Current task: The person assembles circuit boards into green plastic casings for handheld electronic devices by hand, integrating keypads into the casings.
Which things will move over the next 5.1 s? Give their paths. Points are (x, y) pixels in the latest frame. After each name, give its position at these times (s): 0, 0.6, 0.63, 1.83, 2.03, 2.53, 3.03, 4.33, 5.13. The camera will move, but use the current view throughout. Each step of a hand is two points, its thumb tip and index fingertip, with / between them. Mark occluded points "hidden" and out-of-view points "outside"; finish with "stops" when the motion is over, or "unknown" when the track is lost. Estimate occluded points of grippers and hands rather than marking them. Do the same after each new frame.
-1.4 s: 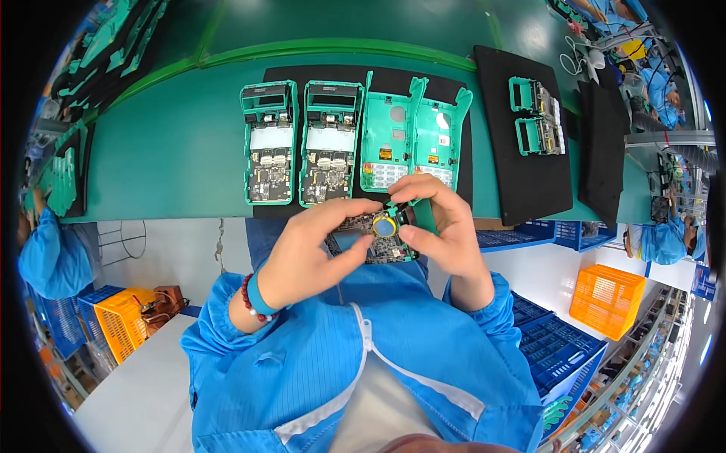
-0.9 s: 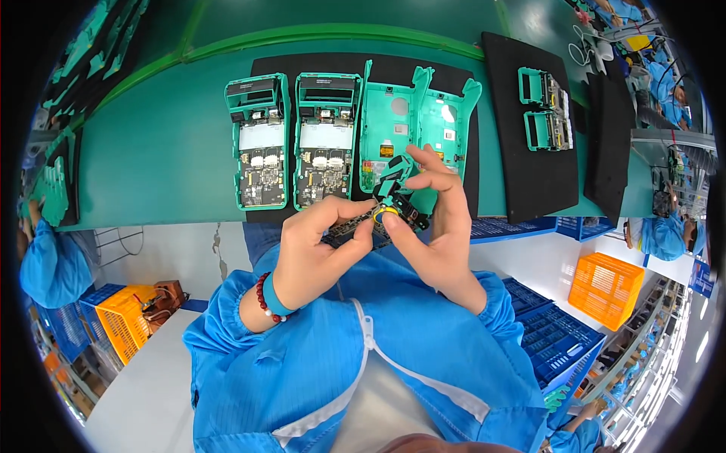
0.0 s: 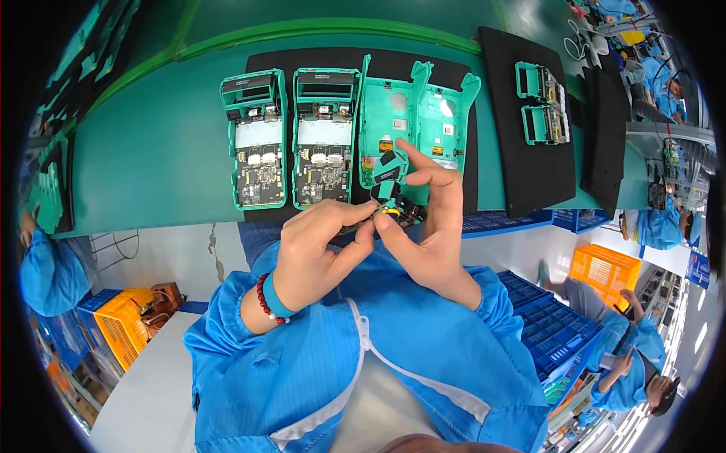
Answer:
circuit board assembly with green bracket: (388, 204) (388, 220) (388, 220) (403, 146) (394, 151) (391, 135) (389, 135) hidden hidden
green plastic casing with keypad: (387, 125) (387, 125) (387, 125) (387, 125) (387, 125) (387, 125) (389, 139) (355, 174) (369, 150)
left hand: (369, 230)/(372, 205) (365, 234)/(366, 219) (365, 234)/(366, 220) (367, 209)/(369, 203) (364, 208)/(372, 200) (362, 209)/(382, 187) (394, 204)/(405, 174) (251, 194)/(297, 164) (288, 210)/(311, 173)
right hand: (380, 221)/(411, 178) (382, 237)/(398, 207) (382, 238)/(399, 208) (422, 132)/(441, 88) (392, 130)/(408, 83) (363, 90)/(389, 60) (418, 113)/(422, 82) (366, 182)/(401, 112) (452, 146)/(489, 113)

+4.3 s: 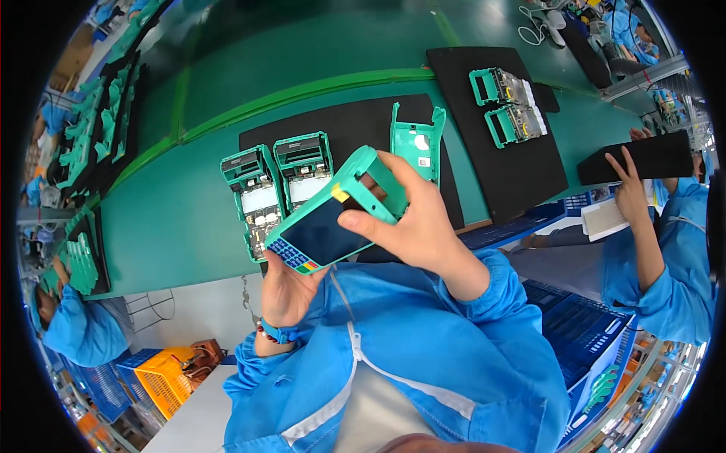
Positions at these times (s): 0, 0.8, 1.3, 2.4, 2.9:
green plastic casing with keypad: (335, 219) (338, 197) (364, 174) stops
circuit board assembly with green bracket: (516, 123) (516, 123) (516, 123) (368, 236) (368, 243)
left hand: (261, 249)/(296, 218) (289, 257)/(302, 225) (364, 239)/(374, 213) (375, 251)/(357, 197) (377, 257)/(361, 200)
right hand: (341, 224)/(363, 158) (419, 174)/(447, 133) (518, 150)/(518, 147) (372, 234)/(374, 197) (371, 238)/(373, 226)

